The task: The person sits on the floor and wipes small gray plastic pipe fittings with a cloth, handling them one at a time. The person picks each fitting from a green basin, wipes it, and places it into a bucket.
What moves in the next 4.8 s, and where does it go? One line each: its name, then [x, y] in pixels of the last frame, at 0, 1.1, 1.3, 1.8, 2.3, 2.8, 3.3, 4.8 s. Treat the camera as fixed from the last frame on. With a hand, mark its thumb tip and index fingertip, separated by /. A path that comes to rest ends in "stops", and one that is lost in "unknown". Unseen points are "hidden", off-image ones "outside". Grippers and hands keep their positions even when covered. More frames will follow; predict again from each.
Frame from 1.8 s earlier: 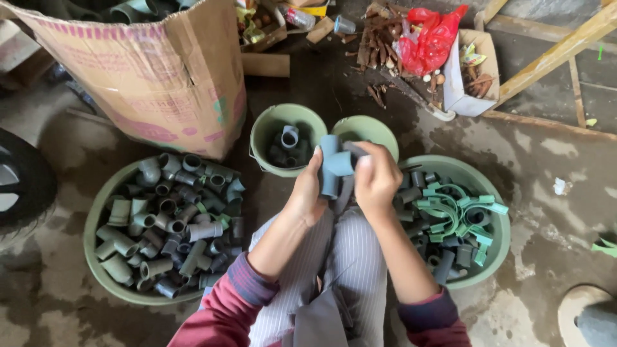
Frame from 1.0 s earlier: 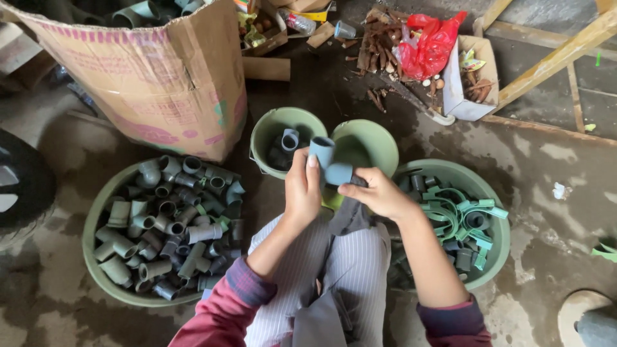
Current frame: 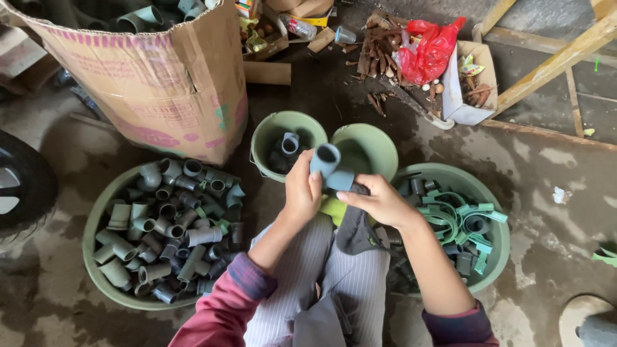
blue-gray T pipe fitting: [330, 168] [321, 150] [329, 157] [340, 159] [343, 163] [339, 177] [341, 168] [332, 167]
dark gray and lime cloth: [353, 222] [365, 201] [360, 169] [347, 202] [352, 195] [354, 190] [345, 169] [355, 199]
left hand: [312, 170]/[324, 151] [322, 153]/[313, 124] [314, 156]/[321, 140] [336, 168]/[334, 138] [347, 181]/[346, 145] [344, 193]/[341, 164] [338, 187]/[336, 158] [334, 178]/[343, 169]
right hand: [334, 193]/[334, 191] [366, 169]/[364, 152] [357, 177]/[367, 143] [359, 149]/[351, 151] [377, 154]/[370, 158] [344, 155]/[352, 150] [363, 156]/[358, 139] [352, 152]/[356, 141]

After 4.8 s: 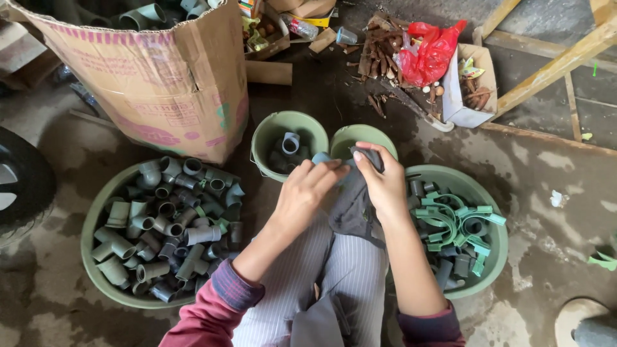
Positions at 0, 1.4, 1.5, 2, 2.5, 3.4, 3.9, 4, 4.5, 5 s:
blue-gray T pipe fitting: [334, 168] [324, 158] [327, 158] [315, 166] [325, 162] [320, 166] [328, 168] [323, 163] [328, 169] [317, 170]
dark gray and lime cloth: [356, 200] [355, 178] [359, 174] [338, 175] [346, 203] [342, 194] [360, 189] [361, 175] [361, 184] [342, 185]
left hand: [335, 179]/[345, 170] [336, 178]/[316, 127] [333, 186]/[311, 126] [302, 161]/[301, 152] [333, 165]/[317, 150] [318, 171]/[311, 155] [306, 155]/[312, 148] [303, 146]/[306, 141] [308, 152]/[332, 162] [295, 152]/[311, 164]
right hand: [354, 153]/[358, 143] [337, 187]/[359, 152] [338, 179]/[365, 148] [325, 183]/[326, 179] [362, 159]/[357, 156] [357, 152]/[349, 149] [378, 183]/[375, 162] [352, 203]/[363, 162] [386, 168]/[384, 161] [338, 193]/[340, 176]

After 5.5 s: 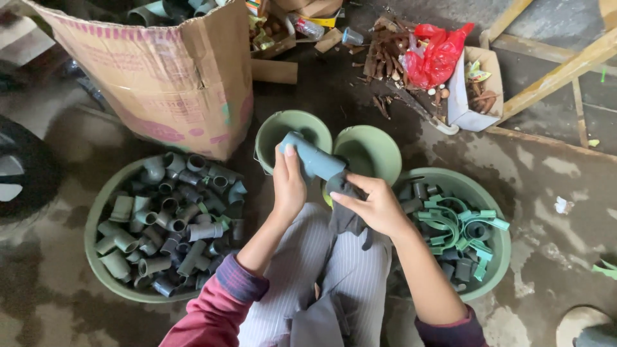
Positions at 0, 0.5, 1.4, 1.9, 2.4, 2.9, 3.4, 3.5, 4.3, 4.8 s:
blue-gray T pipe fitting: [312, 159] [319, 158] [329, 173] [332, 173] [329, 167] [328, 166] [339, 189] [340, 186] [345, 184] [346, 186]
dark gray and lime cloth: [345, 205] [356, 186] [352, 198] [368, 181] [350, 211] [348, 203] [365, 189] [369, 181] [367, 174] [366, 178]
left hand: [285, 148]/[294, 140] [305, 142]/[308, 145] [346, 192]/[347, 151] [347, 187]/[342, 139] [332, 182]/[337, 158] [326, 187]/[334, 159] [340, 193]/[338, 194] [341, 191]/[348, 191] [352, 205]/[339, 177] [355, 206]/[342, 176]
right hand: [332, 199]/[331, 183] [348, 184]/[348, 175] [355, 181]/[359, 165] [356, 191]/[371, 182] [341, 203]/[341, 189] [354, 192]/[359, 192] [348, 195]/[370, 186] [352, 189]/[376, 182] [367, 148]/[369, 171] [372, 147]/[371, 171]

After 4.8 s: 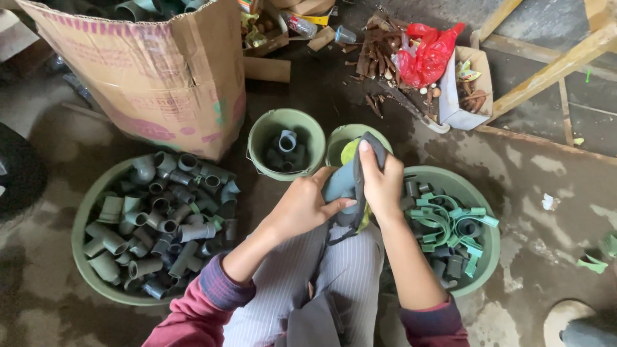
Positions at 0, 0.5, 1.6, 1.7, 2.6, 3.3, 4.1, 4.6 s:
blue-gray T pipe fitting: [341, 183] [323, 148] [329, 166] [327, 165] [285, 143] hidden hidden hidden
dark gray and lime cloth: [361, 175] [345, 182] [354, 170] [353, 168] [303, 165] [304, 181] [246, 229] [240, 223]
light gray ribbed T pipe fitting: [198, 230] [198, 230] [198, 230] [198, 230] [198, 230] [198, 230] [201, 228] [200, 210]
left hand: [350, 203]/[337, 174] [315, 153]/[323, 155] [335, 184]/[331, 164] [335, 184]/[326, 160] [291, 148]/[281, 153] [295, 158]/[294, 156] [189, 237]/[178, 237] [188, 215]/[181, 213]
right hand: [366, 144]/[366, 168] [337, 170]/[354, 143] [339, 177]/[356, 165] [340, 166]/[356, 154] [304, 167]/[296, 151] [297, 158]/[295, 150] [211, 230]/[214, 214] [212, 217]/[216, 204]

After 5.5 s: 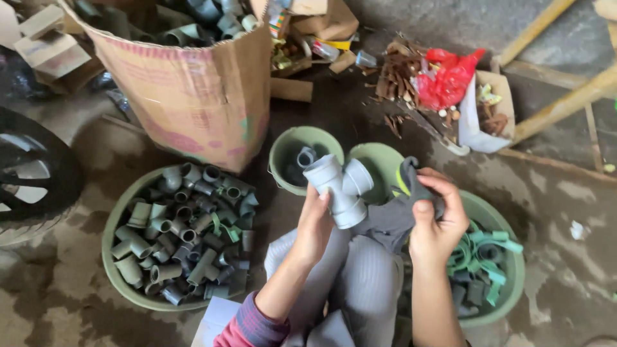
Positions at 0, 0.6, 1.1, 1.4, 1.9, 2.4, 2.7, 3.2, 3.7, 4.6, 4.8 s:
dark gray and lime cloth: [395, 209] [368, 211] [351, 231] [351, 233] [354, 204] [357, 236] [341, 212] [361, 222] [369, 197] [369, 248] [371, 242]
light gray ribbed T pipe fitting: [338, 190] [346, 199] [333, 200] [332, 201] [331, 194] [337, 198] [325, 186] [344, 192] [336, 190] stops
left hand: [329, 191]/[319, 164] [336, 195]/[340, 180] [330, 188]/[331, 180] [329, 188]/[325, 181] [328, 183]/[332, 178] [331, 185]/[335, 183] [319, 173]/[330, 176] [343, 180]/[341, 169] [325, 167]/[338, 165] [337, 176]/[342, 176] [342, 171]/[347, 187]
right hand: [421, 200]/[421, 179] [367, 198]/[372, 175] [357, 197]/[359, 181] [355, 200]/[355, 184] [344, 210]/[345, 195] [370, 187]/[372, 177] [332, 218]/[329, 203] [377, 173]/[372, 168] [370, 199]/[367, 184] [363, 222]/[356, 210] [365, 212]/[352, 205]

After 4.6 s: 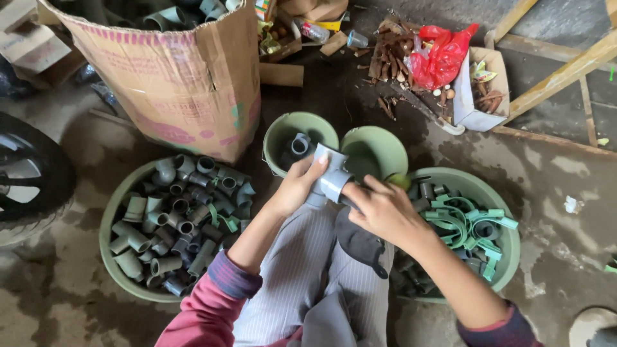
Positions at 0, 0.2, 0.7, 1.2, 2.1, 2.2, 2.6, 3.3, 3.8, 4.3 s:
dark gray and lime cloth: [363, 229] [365, 224] [357, 243] [336, 194] [336, 193] [348, 191] [354, 204] [343, 200] [349, 196] [351, 211]
light gray ribbed T pipe fitting: [327, 175] [328, 175] [337, 178] [316, 154] [314, 155] [314, 161] [326, 163] [341, 160] [337, 157] [335, 165]
left hand: [330, 159]/[335, 160] [334, 154]/[340, 171] [347, 193]/[335, 153] [308, 148]/[308, 141] [329, 148]/[307, 137] [321, 146]/[302, 136] [318, 150]/[320, 141] [311, 147]/[337, 135] [312, 141]/[338, 134] [299, 144]/[343, 141]
right hand: [357, 204]/[349, 193] [359, 195]/[346, 188] [348, 209]/[340, 189] [326, 198]/[329, 168] [335, 199]/[331, 183] [349, 192]/[348, 174] [357, 188]/[358, 176] [342, 204]/[334, 195] [342, 207]/[343, 193] [360, 201]/[366, 183]

